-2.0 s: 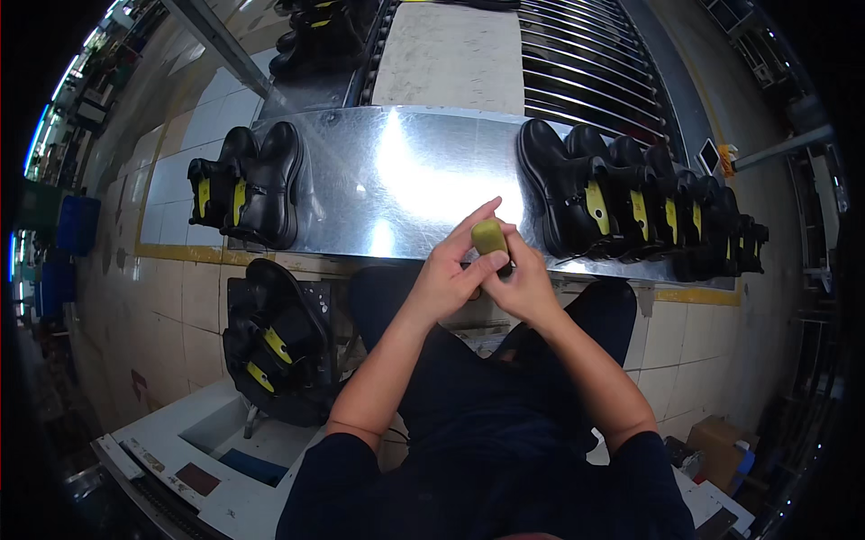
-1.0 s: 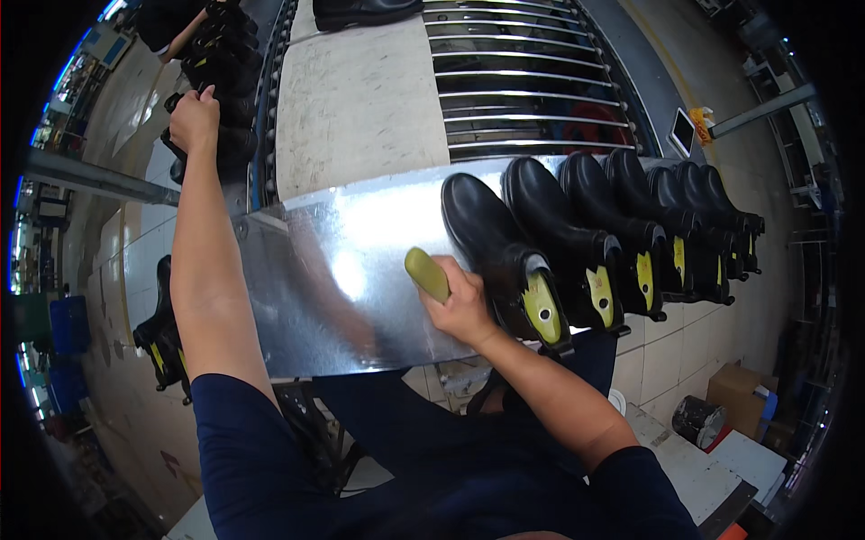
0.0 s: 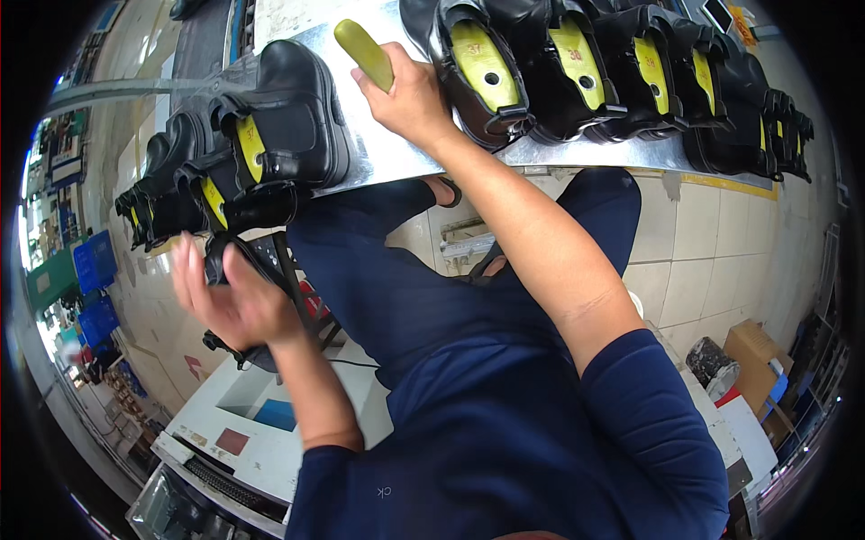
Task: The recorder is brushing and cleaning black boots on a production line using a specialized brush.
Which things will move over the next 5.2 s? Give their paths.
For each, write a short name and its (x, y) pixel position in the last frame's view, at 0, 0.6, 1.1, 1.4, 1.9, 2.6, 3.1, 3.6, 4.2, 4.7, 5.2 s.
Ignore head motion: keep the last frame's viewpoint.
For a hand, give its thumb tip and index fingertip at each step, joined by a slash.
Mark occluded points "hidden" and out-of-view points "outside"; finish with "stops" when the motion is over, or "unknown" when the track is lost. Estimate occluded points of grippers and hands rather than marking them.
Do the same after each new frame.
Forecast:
olive-green stick tool: (365, 54) (360, 57) (384, 49) (416, 125) (449, 163) (398, 96) (378, 62) (398, 77) (415, 99) (376, 63) (325, 65)
black ankle boot with yellow last: (286, 119) (286, 119) (303, 136) (339, 228) (353, 260) (326, 227) (322, 231) (318, 236) (325, 234) (355, 238) (367, 243)
left hand: (244, 229)/(202, 225) (340, 207)/(312, 190) (304, 160)/(284, 153) (364, 285)/(325, 260) (371, 317)/(320, 288) (328, 285)/(295, 260) (312, 294)/(273, 266) (301, 302)/(257, 281) (324, 297)/(275, 267) (350, 302)/(311, 293) (355, 311)/(350, 306)
right hand: (352, 73)/(372, 56) (352, 76)/(370, 61) (365, 69)/(382, 58) (385, 126)/(369, 122) (416, 176)/(396, 167) (377, 125)/(387, 107) (344, 43)/(351, 69) (341, 85)/(346, 98) (370, 82)/(362, 98) (351, 39)/(351, 59) (292, 94)/(305, 98)

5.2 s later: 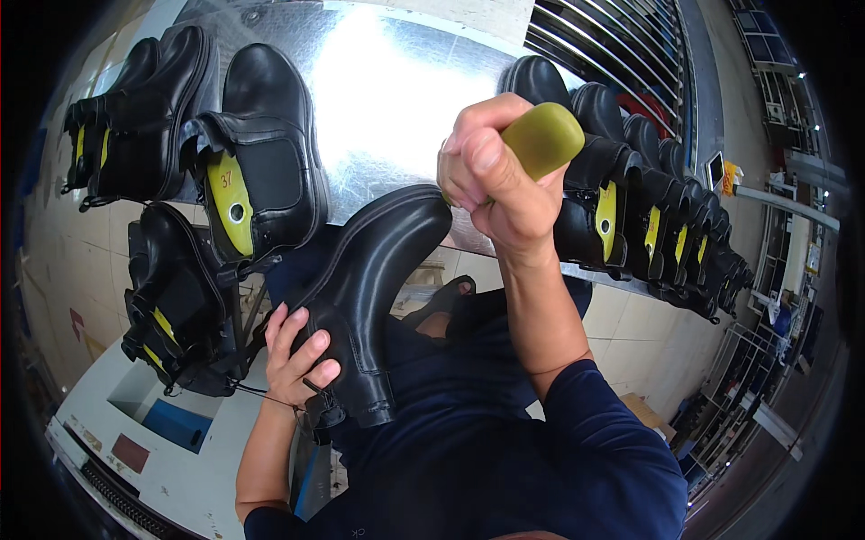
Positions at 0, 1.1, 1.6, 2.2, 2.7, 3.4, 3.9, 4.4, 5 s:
olive-green stick tool: (534, 146) (487, 247) (496, 248) (492, 205) (467, 189) (449, 179) (443, 150) (445, 127) (491, 145)
black ankle boot with yellow last: (368, 294) (327, 291) (378, 145) (365, 130) (353, 116) (350, 98) (342, 95) (350, 93) (335, 91)
left hand: (333, 363)/(338, 362) (295, 325)/(246, 252) (433, 148)/(298, 84) (417, 97)/(287, 56) (399, 67)/(289, 17) (396, 66)/(276, 23) (396, 78)/(271, 44) (392, 81)/(300, 23) (257, 25)/outside
right hand: (477, 144)/(461, 145) (433, 253)/(455, 221) (472, 249)/(469, 223) (503, 162)/(490, 159) (530, 137)/(494, 131) (495, 143)/(515, 131) (465, 99)/(468, 86) (461, 79)/(465, 71) (468, 120)/(479, 99)

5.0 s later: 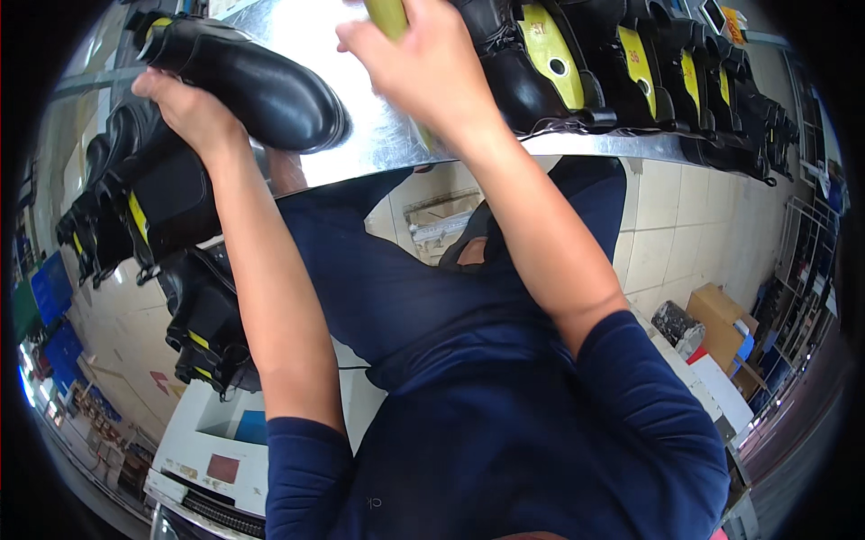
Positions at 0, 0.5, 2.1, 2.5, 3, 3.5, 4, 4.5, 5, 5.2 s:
olive-green stick tool: (399, 47) (444, 156) (379, 72) (335, 76) (261, 71) (432, 192) (394, 139) (327, 264) (369, 309) (404, 309)
black ankle boot with yellow last: (243, 84) (258, 137) (329, 265) (329, 259) (313, 256) (311, 251) (308, 226) (330, 364) (367, 358) (381, 349)
left hand: (138, 89)/(179, 29) (108, 96)/(72, 111) (317, 332)/(267, 293) (321, 341)/(267, 307) (312, 319)/(247, 281) (304, 319)/(171, 181) (331, 280)/(177, 155) (365, 441)/(234, 360) (433, 397)/(325, 385) (408, 438)/(327, 349)
right hand: (354, 37)/(362, 14) (406, 171)/(419, 114) (332, 38)/(334, 26) (280, 66)/(282, 53) (221, 105)/(222, 91) (376, 246)/(349, 152) (354, 226)/(312, 90) (359, 345)/(280, 266) (384, 344)/(335, 326) (412, 344)/(371, 324)

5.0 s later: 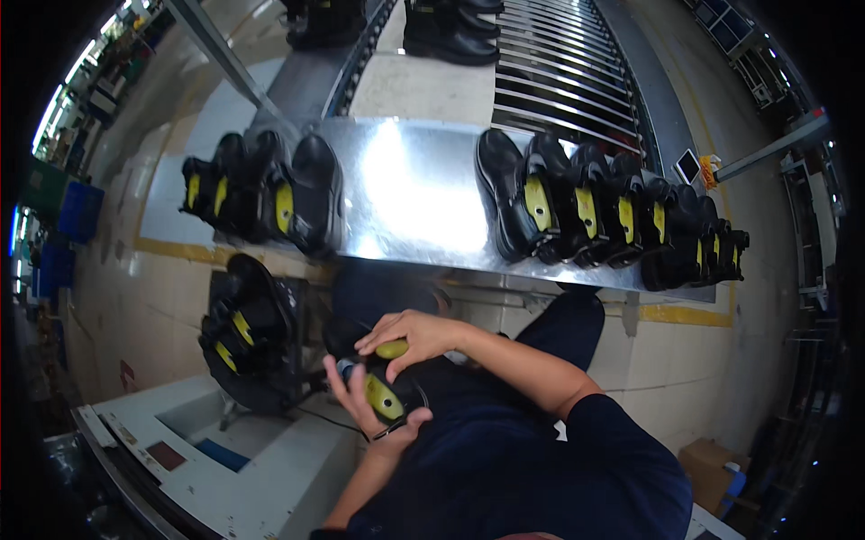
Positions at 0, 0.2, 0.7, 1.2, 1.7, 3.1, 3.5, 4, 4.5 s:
olive-green stick tool: (392, 350) (416, 362) (464, 348) (468, 307) (467, 186) (474, 193) (497, 293) (383, 325) hidden
black ankle boot with yellow last: (378, 381) (386, 390) (389, 362) (387, 296) (395, 304) (390, 245) (430, 218) (423, 212) (509, 309)
left hand: (424, 417)/(347, 372) (389, 452)/(354, 357) (372, 377)/(371, 343) (402, 321)/(366, 278) (405, 325)/(375, 283) (411, 255)/(382, 233) (439, 182)/(402, 151) (411, 328)/(411, 327) (457, 300)/(461, 299)
right hand: (393, 380)/(361, 353) (413, 391)/(388, 365) (438, 338)/(435, 334) (445, 303)/(436, 289) (456, 159)/(441, 152) (445, 179)/(443, 182) (494, 269)/(474, 278) (429, 210)/(455, 182) (511, 347)/(552, 289)

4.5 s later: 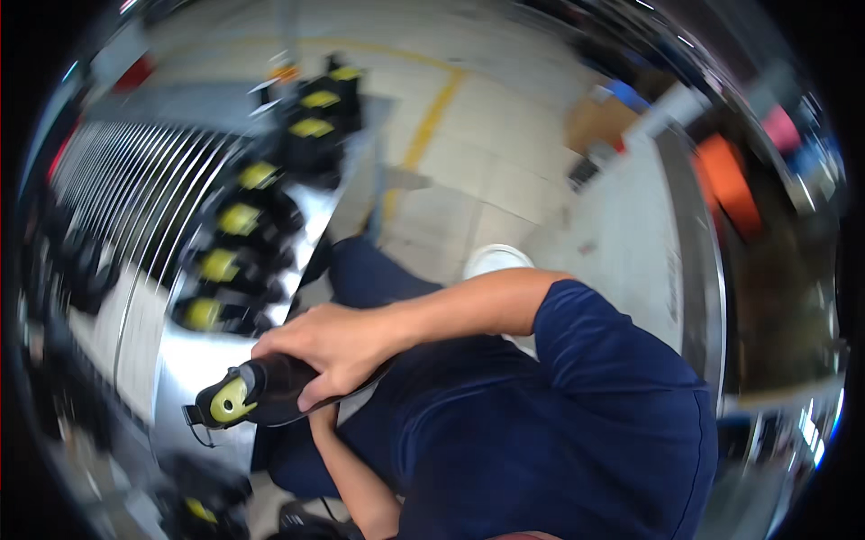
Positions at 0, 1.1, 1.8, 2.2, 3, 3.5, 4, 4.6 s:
olive-green stick tool: hidden (302, 390) (332, 398) (382, 377) (365, 379) (351, 382) (325, 389) (311, 392)
black ankle boot with yellow last: (270, 389) (761, 229) hidden hidden hidden hidden hidden hidden
black ankle boot with yellow last: (210, 497) (210, 497) (210, 497) (208, 486) (236, 471) (263, 485) (271, 476) (272, 452)
left hand: (332, 371)/(336, 364) (314, 388)/(314, 392) (297, 483)/(296, 475) (168, 528)/(172, 492) (231, 462)/(216, 477) (276, 491)/(254, 506) (295, 473)/(268, 486) (300, 451)/(266, 464)
right hand: (315, 386)/(271, 336) (755, 244)/(770, 260) (322, 419)/(313, 411) (384, 386)/(375, 374) (370, 386)/(363, 377) (352, 390)/(350, 382) (324, 403)/(321, 396) (311, 409)/(309, 402)

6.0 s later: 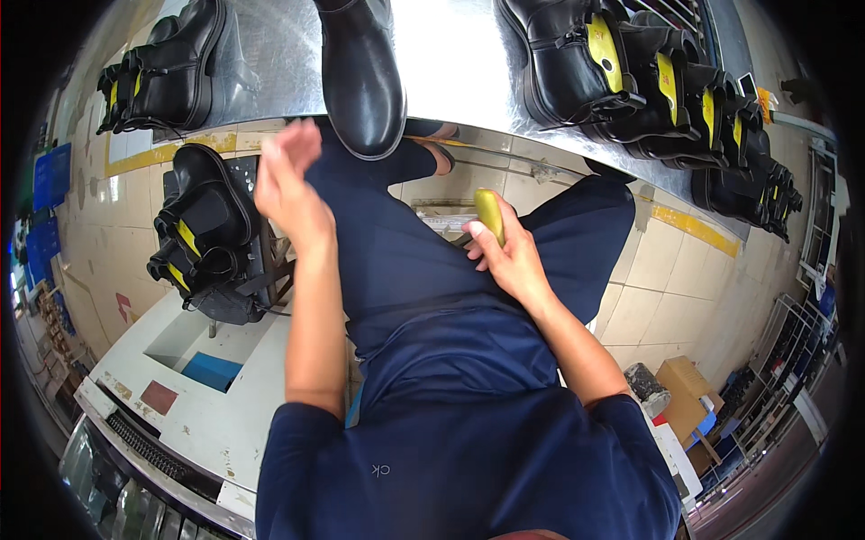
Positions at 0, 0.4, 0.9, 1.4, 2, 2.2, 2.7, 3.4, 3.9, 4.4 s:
olive-green stick tool: (489, 217) (438, 236) (371, 231) (413, 174) (439, 142) (443, 136) (447, 159) (470, 47) (437, 51) (430, 30)
black ankle boot with yellow last: (359, 74) (359, 74) (359, 74) (358, 54) (652, 526) outside hidden hidden hidden hidden
left hand: (277, 138)/(305, 125) (267, 178)/(301, 164) (381, 213)/(400, 214) (462, 182)/(458, 176) (453, 149)/(441, 157) (454, 146)/(442, 154) (463, 174)/(458, 172) (288, 8)/(296, 3) unknown
right hand: (472, 226)/(479, 198) (426, 250)/(427, 217) (408, 240)/(386, 198) (353, 68)/(407, 23) (672, 520)/(673, 537) outside (653, 526)/(660, 537) (457, 70)/(468, 42) (427, 65)/(441, 43) (425, 50)/(438, 28)

